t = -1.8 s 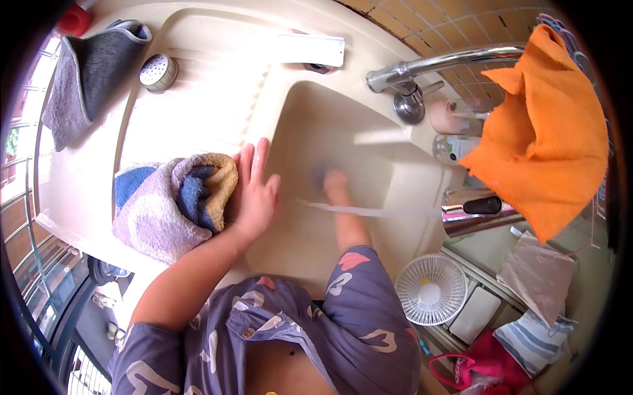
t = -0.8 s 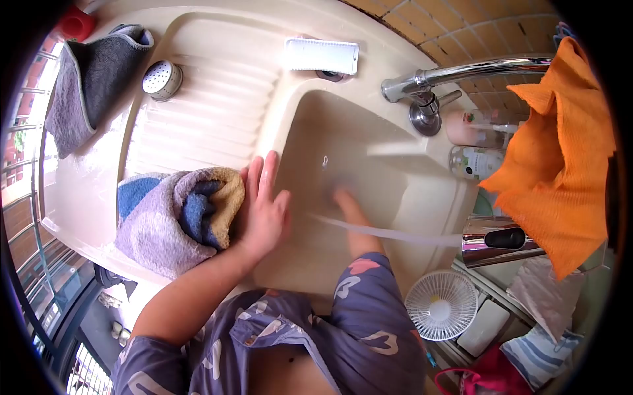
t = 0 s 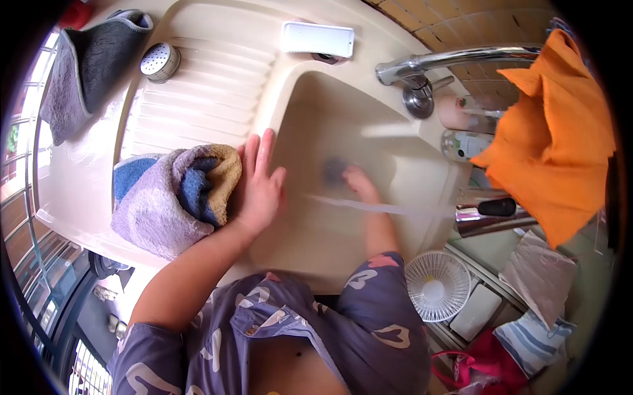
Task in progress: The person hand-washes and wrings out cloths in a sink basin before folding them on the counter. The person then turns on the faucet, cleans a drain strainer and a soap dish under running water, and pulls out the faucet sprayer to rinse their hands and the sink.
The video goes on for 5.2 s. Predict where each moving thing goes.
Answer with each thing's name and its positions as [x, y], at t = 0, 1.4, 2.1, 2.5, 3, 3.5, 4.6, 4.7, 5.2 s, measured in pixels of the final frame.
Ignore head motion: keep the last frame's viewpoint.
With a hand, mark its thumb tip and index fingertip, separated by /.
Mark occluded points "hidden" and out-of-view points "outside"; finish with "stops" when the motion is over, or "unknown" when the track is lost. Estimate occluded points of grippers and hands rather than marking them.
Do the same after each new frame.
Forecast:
thin wire-handled brush with black bristles: hidden hidden hidden hidden hidden hidden [327, 180] [314, 201] [322, 45]
left hand: [276, 184]/[278, 178] [279, 184]/[277, 178] [279, 183]/[276, 178] [279, 183]/[276, 178] [277, 182]/[276, 177] [277, 184]/[278, 179] [279, 183]/[279, 177] [280, 184]/[279, 175] [280, 171]/[267, 134]
right hand: [340, 172]/[337, 172] [323, 174]/[322, 175] [343, 182]/[342, 181] [326, 172]/[328, 174] [325, 174]/[325, 178] [339, 172]/[337, 175] [341, 198]/[339, 196] [327, 222]/[325, 218] [288, 134]/[295, 125]

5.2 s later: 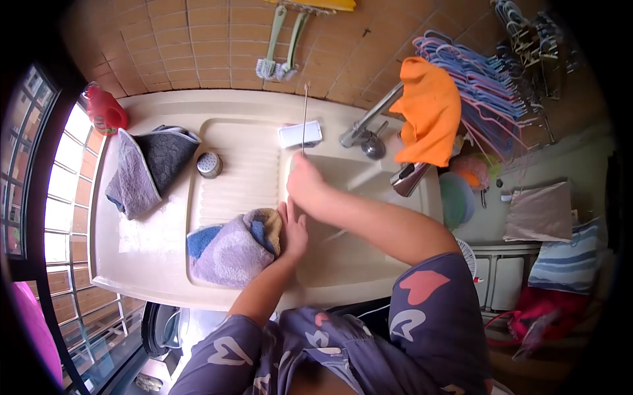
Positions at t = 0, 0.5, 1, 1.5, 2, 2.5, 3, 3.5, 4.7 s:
thin wire-handled brush with black bristles: [304, 138] [281, 64] [278, 117] [273, 114] [269, 113] [262, 115] [263, 102] stops
chrome pull-out faucet sprayer: [408, 178] [408, 178] [408, 178] [408, 178] [408, 178] [408, 178] [408, 178] [406, 171] [381, 229]
right hand: [303, 189]/[305, 185] [273, 105]/[277, 105] [267, 98]/[270, 99] [264, 97]/[267, 98] [265, 99]/[267, 99] [265, 103]/[267, 104] [341, 225]/[340, 222] [384, 181]/[400, 186] [378, 226]/[383, 222]

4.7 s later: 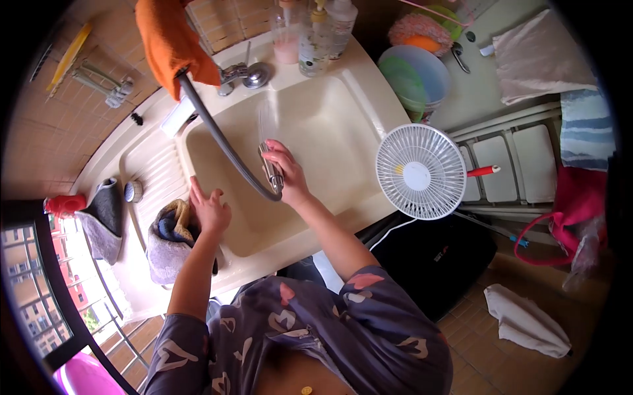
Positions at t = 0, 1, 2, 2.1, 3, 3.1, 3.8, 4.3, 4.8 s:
chrome pull-out faucet sprayer: [271, 166] [243, 214] [290, 161] [290, 160] [284, 164] [278, 167] [248, 175] [278, 146] [276, 160]
left hand: [223, 205]/[220, 194] [202, 179]/[193, 155] [349, 191]/[354, 183] [348, 187]/[353, 178] [290, 160]/[292, 144] [284, 167]/[285, 151] [312, 208]/[315, 199] [355, 190]/[356, 176] [306, 213]/[311, 207]
right hand: [269, 163]/[266, 156] [230, 222]/[231, 202] [295, 165]/[299, 148] [296, 164]/[300, 145] [279, 177]/[289, 153] [272, 182]/[282, 156] [238, 188]/[246, 171] [280, 150]/[288, 140] [269, 168]/[282, 158]

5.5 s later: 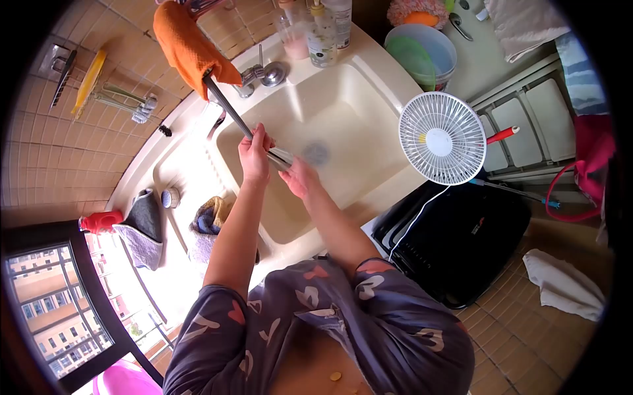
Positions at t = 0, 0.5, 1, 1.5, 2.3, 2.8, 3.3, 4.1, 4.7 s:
chrome pull-out faucet sprayer: [277, 158] [279, 165] [294, 161] [282, 158] [281, 151] [294, 164] [286, 158] [280, 153] [298, 157]
left hand: [260, 124]/[262, 140] [269, 129]/[270, 149] [270, 126]/[268, 149] [252, 124]/[254, 146] [272, 118]/[272, 139] [285, 129]/[275, 147] [266, 131]/[261, 147] [268, 113]/[268, 134] [270, 118]/[268, 143]
right hand: [291, 156]/[286, 153] [282, 147]/[272, 158] [301, 145]/[287, 152] [294, 156]/[289, 159] [286, 131]/[282, 141] [285, 140]/[277, 151] [297, 161]/[289, 166] [282, 142]/[277, 146] [291, 141]/[286, 152]

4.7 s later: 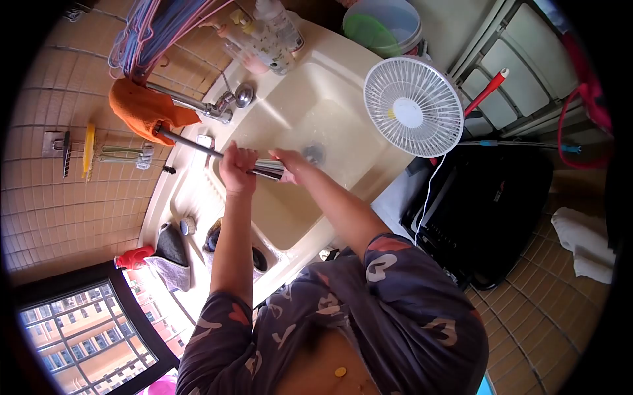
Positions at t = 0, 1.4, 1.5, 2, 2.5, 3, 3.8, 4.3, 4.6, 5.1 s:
chrome pull-out faucet sprayer: [265, 169] [253, 159] [254, 154] [246, 160] [254, 169] [254, 169] [249, 167] [247, 170] [246, 168] [246, 162]
left hand: [231, 142]/[235, 165] [221, 136]/[232, 149] [224, 137]/[239, 143] [218, 142]/[230, 159] [223, 149]/[225, 172] [224, 149]/[226, 169] [222, 138]/[222, 161] [222, 142]/[220, 163] [222, 141]/[222, 162] [219, 136]/[219, 157]
right hand: [268, 153]/[267, 165] [260, 139]/[255, 156] [265, 137]/[261, 149] [246, 148]/[248, 150] [280, 144]/[274, 157] [294, 151]/[285, 157] [256, 162]/[261, 160] [255, 164]/[255, 161] [252, 165]/[254, 160] [289, 168]/[287, 170]

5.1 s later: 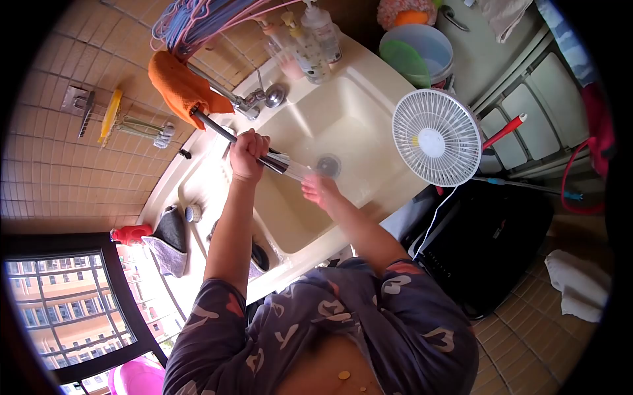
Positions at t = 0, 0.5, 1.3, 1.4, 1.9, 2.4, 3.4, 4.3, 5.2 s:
right hand: [307, 174]/[305, 177] [273, 148]/[267, 153] [311, 171]/[305, 171] [314, 166]/[310, 167] [265, 152]/[267, 152] [269, 153]/[268, 153] [306, 151]/[299, 153] [282, 155]/[277, 154] [306, 168]/[302, 167]

